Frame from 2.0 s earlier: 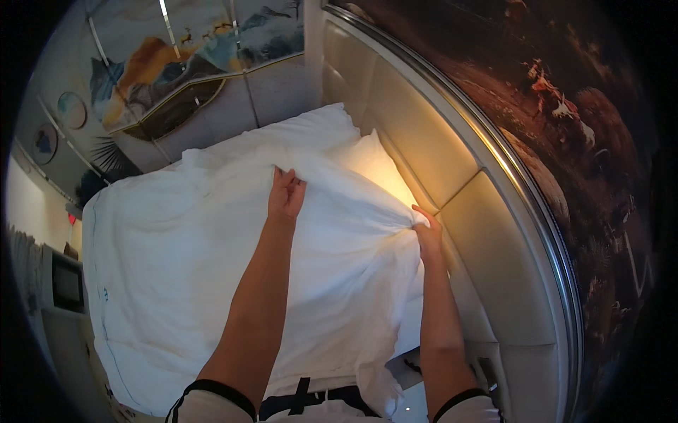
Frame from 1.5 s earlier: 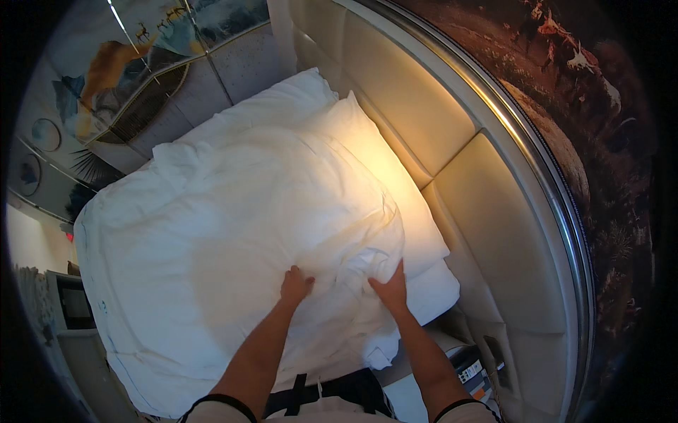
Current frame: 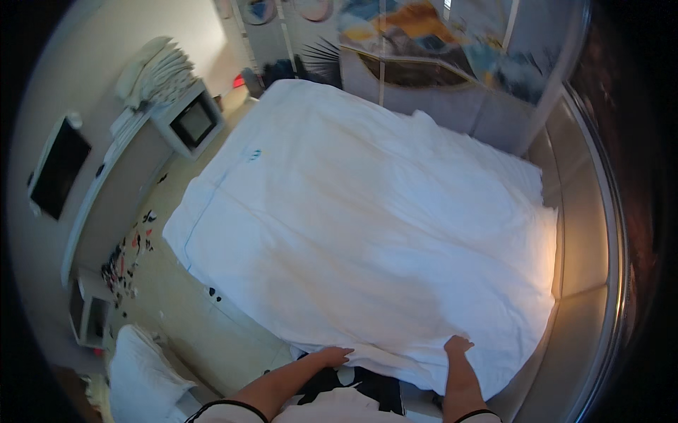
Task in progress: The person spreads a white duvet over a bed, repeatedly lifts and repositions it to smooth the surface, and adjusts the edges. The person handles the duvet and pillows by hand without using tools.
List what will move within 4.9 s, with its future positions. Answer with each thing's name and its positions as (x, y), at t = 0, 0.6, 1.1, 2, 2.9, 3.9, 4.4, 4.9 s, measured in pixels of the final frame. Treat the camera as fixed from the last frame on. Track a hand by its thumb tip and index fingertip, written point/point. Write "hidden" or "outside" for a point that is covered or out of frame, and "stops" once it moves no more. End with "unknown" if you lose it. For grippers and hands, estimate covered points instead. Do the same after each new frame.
white duvet with blue stripe and logo: (355, 238) (347, 206) (347, 206) (225, 159) (279, 148) (302, 98) (299, 92) (297, 69)
left hand: (346, 360)/(350, 349) (212, 331)/(213, 322) (153, 287)/(157, 282) (159, 204)/(164, 204) (236, 144)/(237, 144) (257, 100)/(257, 101) (285, 78)/(287, 82) (275, 59)/(273, 62)
right hand: (449, 344)/(456, 340) (229, 323)/(225, 319) (201, 273)/(203, 271) (198, 207)/(203, 207) (217, 168)/(225, 168) (277, 94)/(285, 91) (269, 98)/(273, 98) (283, 70)/(284, 73)

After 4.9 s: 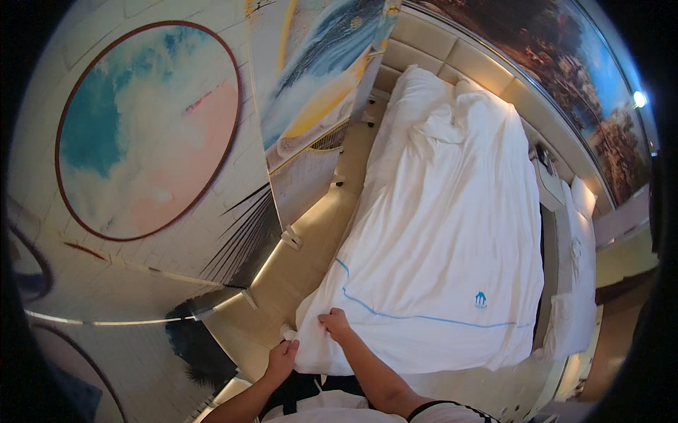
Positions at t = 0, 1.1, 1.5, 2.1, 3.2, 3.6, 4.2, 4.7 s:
white duvet with blue stripe and logo: (445, 238) (475, 220) (483, 191) (494, 195) (497, 164) (497, 161) (480, 147) (493, 159)
left hand: (297, 343)/(295, 349) (354, 250)/(354, 259) (398, 175)/(402, 185) (407, 225)/(417, 224) (431, 150)/(438, 149) (424, 118)/(426, 130) (435, 80)/(432, 80) (444, 116)/(439, 119)
right hand: (318, 318)/(320, 317) (373, 264)/(368, 256) (388, 277)/(383, 276) (414, 199)/(428, 199) (445, 139)/(455, 141) (447, 150)/(445, 150) (461, 108)/(454, 109) (457, 132)/(451, 131)

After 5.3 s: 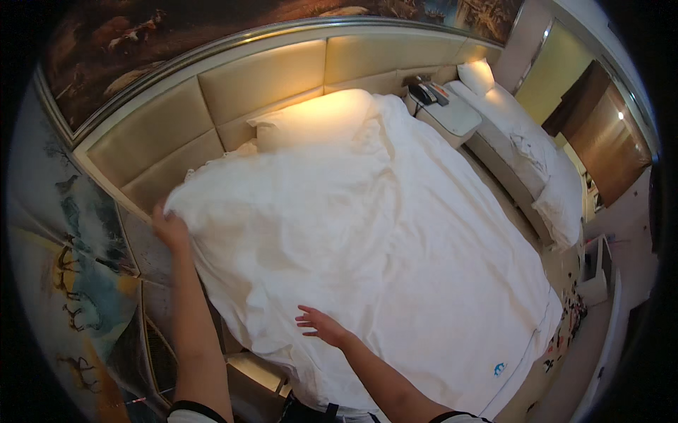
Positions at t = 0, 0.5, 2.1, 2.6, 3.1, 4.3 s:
white duvet with blue stripe and logo: (392, 264) (378, 265) (452, 339) (478, 370) (479, 377) (472, 360)
left hand: (176, 218)/(169, 202) (265, 309)/(233, 294) (313, 411)/(308, 398) outside outside outside
right hand: (309, 316)/(301, 310) (308, 359)/(316, 345) outside outside outside outside

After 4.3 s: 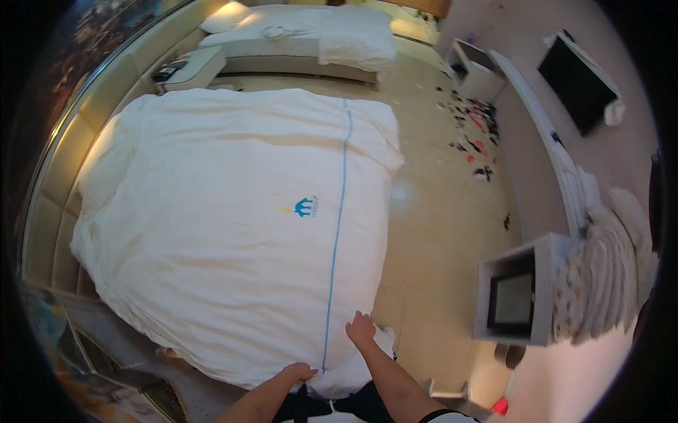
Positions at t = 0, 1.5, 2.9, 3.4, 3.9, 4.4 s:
white duvet with blue stripe and logo: (244, 217) (250, 215) (282, 133) (285, 125) (268, 145) (270, 124)
left hand: (320, 374)/(303, 378) (293, 251)/(275, 252) (400, 158)/(401, 161) (395, 140)/(397, 139) (402, 124)/(399, 131) (394, 131)/(392, 133)
right hand: (350, 326)/(357, 316) (277, 222)/(267, 214) (381, 115)/(378, 112) (398, 89)/(396, 88) (386, 119)/(380, 116) (384, 110)/(383, 110)

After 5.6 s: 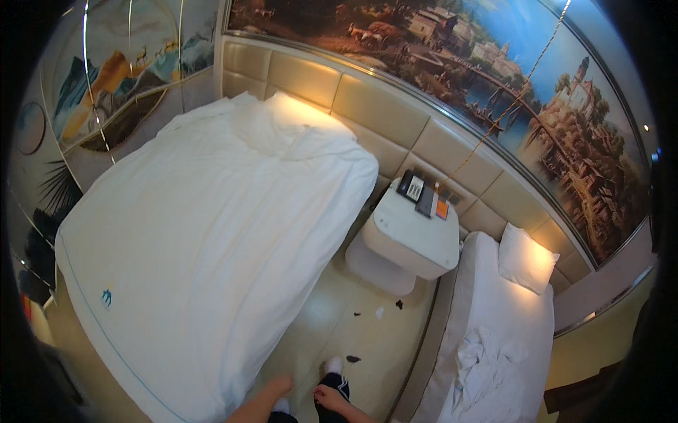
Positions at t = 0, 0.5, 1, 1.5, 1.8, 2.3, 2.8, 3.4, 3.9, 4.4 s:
white duvet with blue stripe and logo: (207, 243) (207, 243) (238, 188) (247, 170) (252, 157) (239, 151) (246, 156) (224, 170) (211, 176) (179, 204)
left hand: (293, 383)/(291, 382) (285, 323)/(279, 324) (309, 249)/(303, 251) (340, 229)/(336, 233) (335, 182)/(337, 190) (313, 172)/(306, 175) (337, 184)/(350, 182) (272, 238)/(277, 223) (321, 223)/(299, 229) (227, 374)/(192, 381)
right hand: (315, 395)/(313, 393) (357, 281)/(355, 279) (360, 223)/(359, 220) (354, 165)/(358, 156) (343, 172)/(340, 179) (363, 189)/(352, 198) (331, 151)/(317, 160) (312, 203)/(298, 209) (266, 161)/(258, 170) (138, 163)/(127, 164)

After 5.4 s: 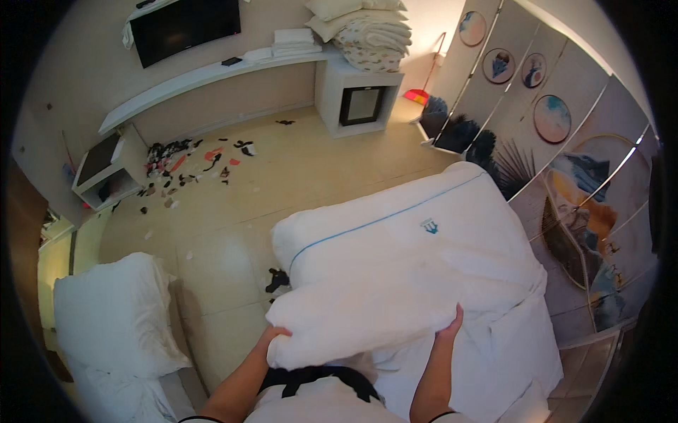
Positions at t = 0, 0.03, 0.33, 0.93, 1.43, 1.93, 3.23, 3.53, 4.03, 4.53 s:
white duvet with blue stripe and logo: (413, 264) (410, 262) (387, 250) (338, 169) (373, 220) (381, 254) (383, 254) (382, 259) (379, 246) (391, 238)
left hand: (289, 334)/(293, 318) (284, 326)/(291, 312) (252, 261)/(268, 253) (225, 142)/(239, 136) (270, 264)/(269, 259) (299, 332)/(293, 325) (343, 324)/(338, 303) (324, 324)/(311, 303) (291, 264)/(290, 257) (271, 254)/(276, 250)
right hand: (453, 305)/(447, 297) (448, 294)/(443, 287) (411, 219)/(410, 215) (389, 92)/(388, 90) (407, 237)/(410, 234) (418, 304)/(428, 297) (362, 318)/(371, 302) (380, 345)/(395, 334) (319, 293)/(337, 283) (306, 261)/(323, 254)

